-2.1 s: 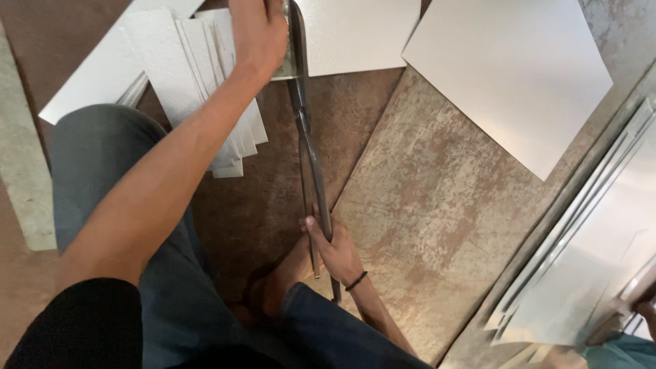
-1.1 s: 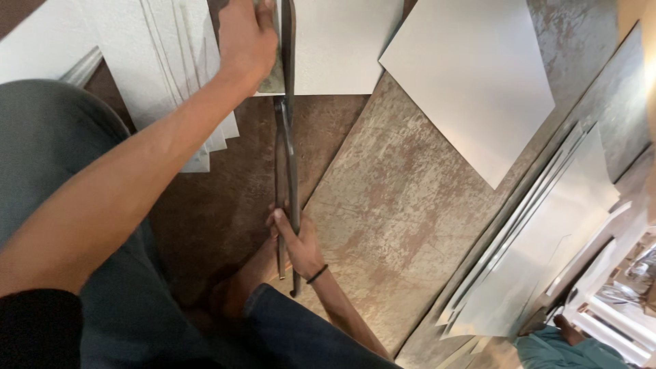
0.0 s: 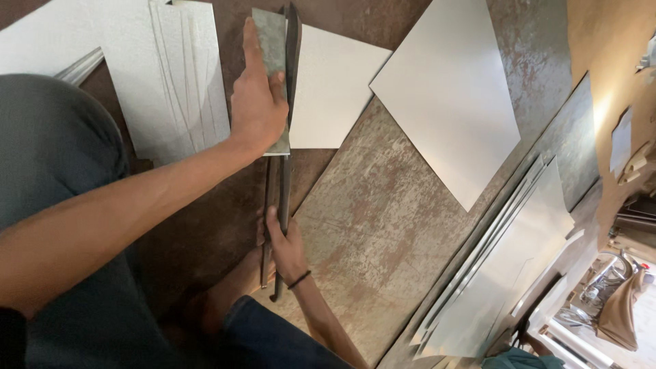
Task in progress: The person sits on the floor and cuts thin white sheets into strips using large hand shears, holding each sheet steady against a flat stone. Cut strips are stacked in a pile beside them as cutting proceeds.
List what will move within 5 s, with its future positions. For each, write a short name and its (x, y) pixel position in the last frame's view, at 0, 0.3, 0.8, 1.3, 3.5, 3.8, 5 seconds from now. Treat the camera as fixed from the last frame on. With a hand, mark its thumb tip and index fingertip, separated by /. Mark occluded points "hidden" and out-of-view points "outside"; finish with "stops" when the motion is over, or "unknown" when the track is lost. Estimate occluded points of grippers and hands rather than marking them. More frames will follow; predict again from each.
large iron hand shears: (281, 162) (267, 162) (279, 145) stops
short grey template strip: (273, 67) (267, 62) (158, 64) (154, 64) hidden (382, 161) (327, 94)
small white metal sheet: (330, 90) (324, 88) (333, 56) (299, 74) outside outside (405, 125)
left hand: (273, 78)/(240, 19) (264, 62)/(224, 8) (190, 92)/(106, 7) (189, 77)/(120, 13) (383, 79)/outside (396, 197)/(385, 51) (319, 110)/(325, 40)
right hand: (270, 209)/(259, 220) (261, 207)/(269, 220) (273, 102)/(323, 68) (252, 119)/(274, 76) (565, 315)/(592, 302) (567, 297)/(625, 266) (321, 161)/(339, 158)

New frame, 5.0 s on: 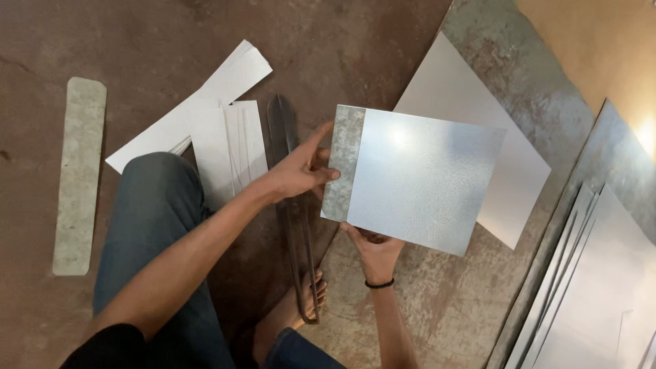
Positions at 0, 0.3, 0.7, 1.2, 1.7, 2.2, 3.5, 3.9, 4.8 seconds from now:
large iron hand shears: (293, 208) (293, 208) (293, 208) (313, 183) (321, 180) (316, 186) (314, 215) (300, 203) (294, 191)
short grey template strip: (343, 163) (335, 163) (282, 98) (280, 71) (292, 109) hidden (304, 157) (259, 147) (233, 143)
small white metal sheet: (418, 179) (401, 180) (339, 102) (329, 73) (342, 114) hidden (346, 157) (340, 154) (339, 107)
left hand: (337, 176)/(337, 123) (342, 160)/(329, 121) (287, 95)/(261, 58) (277, 59)/(255, 28) (292, 88)/(284, 70) unknown
right hand: (347, 221)/(364, 217) (335, 226)/(354, 216) (302, 259)/(323, 240) (312, 307)/(313, 270) (307, 283)/(311, 263) (300, 267)/(306, 268) (306, 263)/(299, 277) (296, 263)/(308, 257) (344, 130)/(382, 113)

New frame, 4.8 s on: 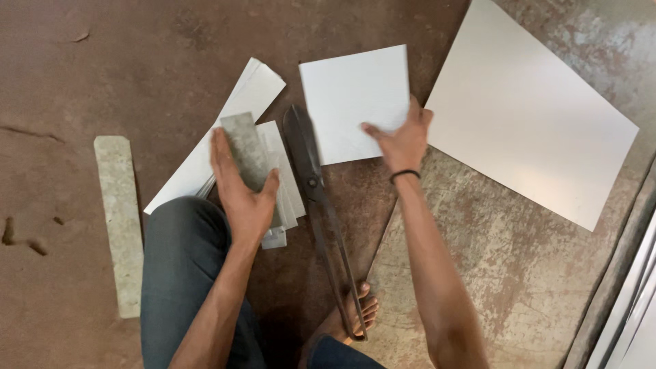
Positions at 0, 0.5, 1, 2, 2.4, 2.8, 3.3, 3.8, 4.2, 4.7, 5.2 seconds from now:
large iron hand shears: (321, 203) (321, 203) (321, 220) (335, 198) (330, 195) (340, 206) (340, 209) (341, 212) (329, 217) (326, 221) (312, 211)
short grey template strip: (251, 164) (316, 181) (264, 121) (312, 132) (307, 138) (324, 143) (320, 136) (319, 143) (302, 147) (292, 155) (272, 172)
small white metal sheet: (357, 104) (367, 183) (307, 105) (357, 119) (353, 127) (361, 136) (357, 135) (355, 136) (339, 143) (334, 148) (332, 164)
left hand: (278, 171)/(223, 129) (340, 183)/(294, 131) (268, 112)/(226, 85) (301, 99)/(295, 107) (303, 104)/(298, 117) (315, 119)/(311, 114) (319, 130)/(292, 100) (320, 137)/(289, 109) (305, 145)/(268, 120) (298, 151)/(258, 127) (291, 168)/(235, 148)
right hand: (366, 124)/(407, 97) (412, 186)/(418, 174) (354, 264)/(362, 244) (348, 295)/(349, 276) (341, 279)/(349, 276) (348, 285)/(340, 285) (346, 274)/(340, 282) (343, 270)/(350, 279) (340, 270)/(345, 284) (338, 269)/(338, 285) (334, 276)/(347, 275)

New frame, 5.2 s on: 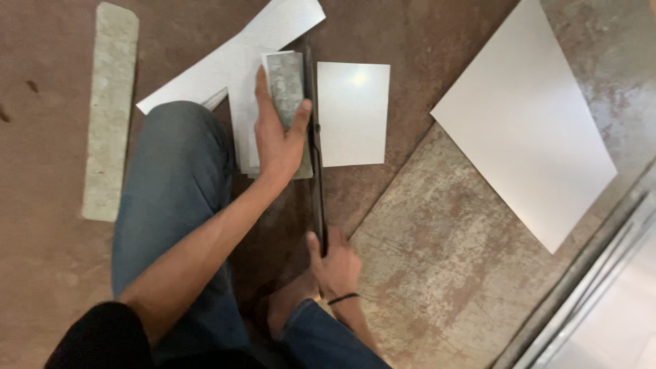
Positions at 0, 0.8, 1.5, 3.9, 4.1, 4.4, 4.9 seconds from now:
large iron hand shears: (316, 159) (318, 196) (314, 183) (341, 176) (344, 181) (342, 184) (335, 189)
short grey template strip: (289, 105) (322, 118) (294, 67) (339, 127) (344, 150) (343, 154) (334, 155)
small white metal sheet: (353, 114) (380, 125) (335, 69) (373, 120) (375, 130) (373, 137) (365, 144)
left hand: (309, 106)/(258, 65) (346, 126)/(307, 70) (296, 49)/(259, 12) (345, 90)/(341, 94) (346, 96)/(343, 97) (342, 107)/(338, 110) (334, 107)/(324, 113)
right hand: (317, 232)/(328, 235) (395, 167)/(400, 156) (321, 238)/(336, 219) (329, 245)/(324, 252) (332, 247)/(324, 257) (331, 245)/(323, 251) (322, 241)/(327, 251)

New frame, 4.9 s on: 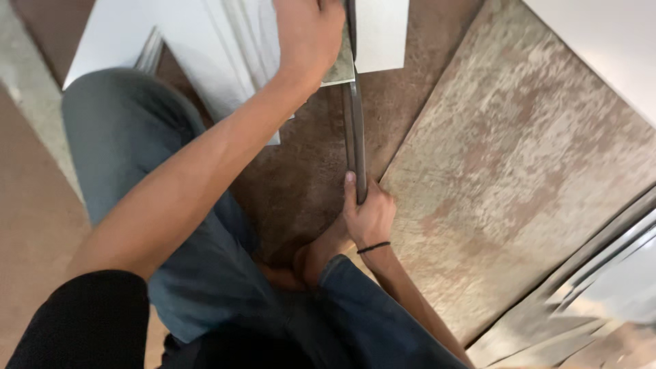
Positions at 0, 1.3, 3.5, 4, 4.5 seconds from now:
large iron hand shears: (354, 108) (322, 155) (350, 98) (365, 91) (364, 79)
short grey template strip: (342, 62) (322, 35) hidden (353, 21) (356, 8)
small white metal sheet: (380, 35) (354, 35) hidden outside outside
left hand: outside (336, 33)/outside unknown
right hand: (347, 176)/(356, 184) (308, 161)/(374, 71) (353, 179)/(363, 174) (363, 179)/(361, 166) (362, 166)/(352, 170)

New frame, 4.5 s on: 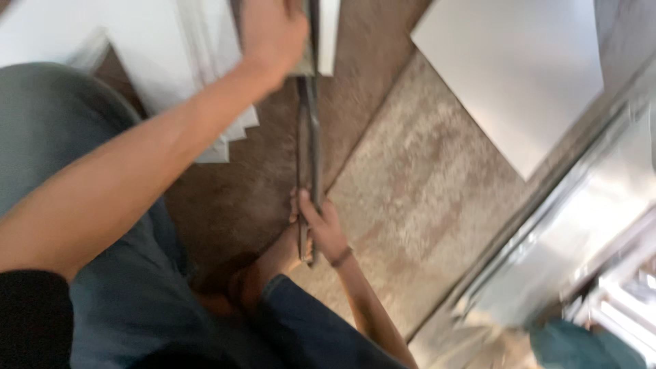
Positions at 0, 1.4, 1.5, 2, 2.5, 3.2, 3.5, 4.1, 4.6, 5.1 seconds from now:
large iron hand shears: (310, 113) (296, 113) (279, 112) outside stops
short grey template strip: (304, 51) (265, 41) (200, 34) (197, 33) (256, 66) (239, 73) (285, 90) (262, 78) (292, 100) outside
small white metal sheet: (328, 37) (316, 52) (316, 52) (312, 42) (265, 74) (267, 81) (319, 77) (297, 137) (310, 137) outside
left hand: (297, 12)/outside (275, 32)/outside (243, 41)/outside (243, 65)/outside (275, 85)/(246, 7) (250, 107)/(287, 39) (301, 126)/(284, 28) (281, 103)/(262, 19) (301, 131)/(294, 36) outside
right hand: (303, 190)/(292, 193) (287, 192)/(299, 197) (280, 199)/(299, 191) (307, 98)/(325, 84) (255, 176)/(264, 139) (233, 185)/(244, 163) (278, 169)/(276, 139) (318, 170)/(317, 155) (323, 153)/(326, 154) (232, 45)/(223, 21)

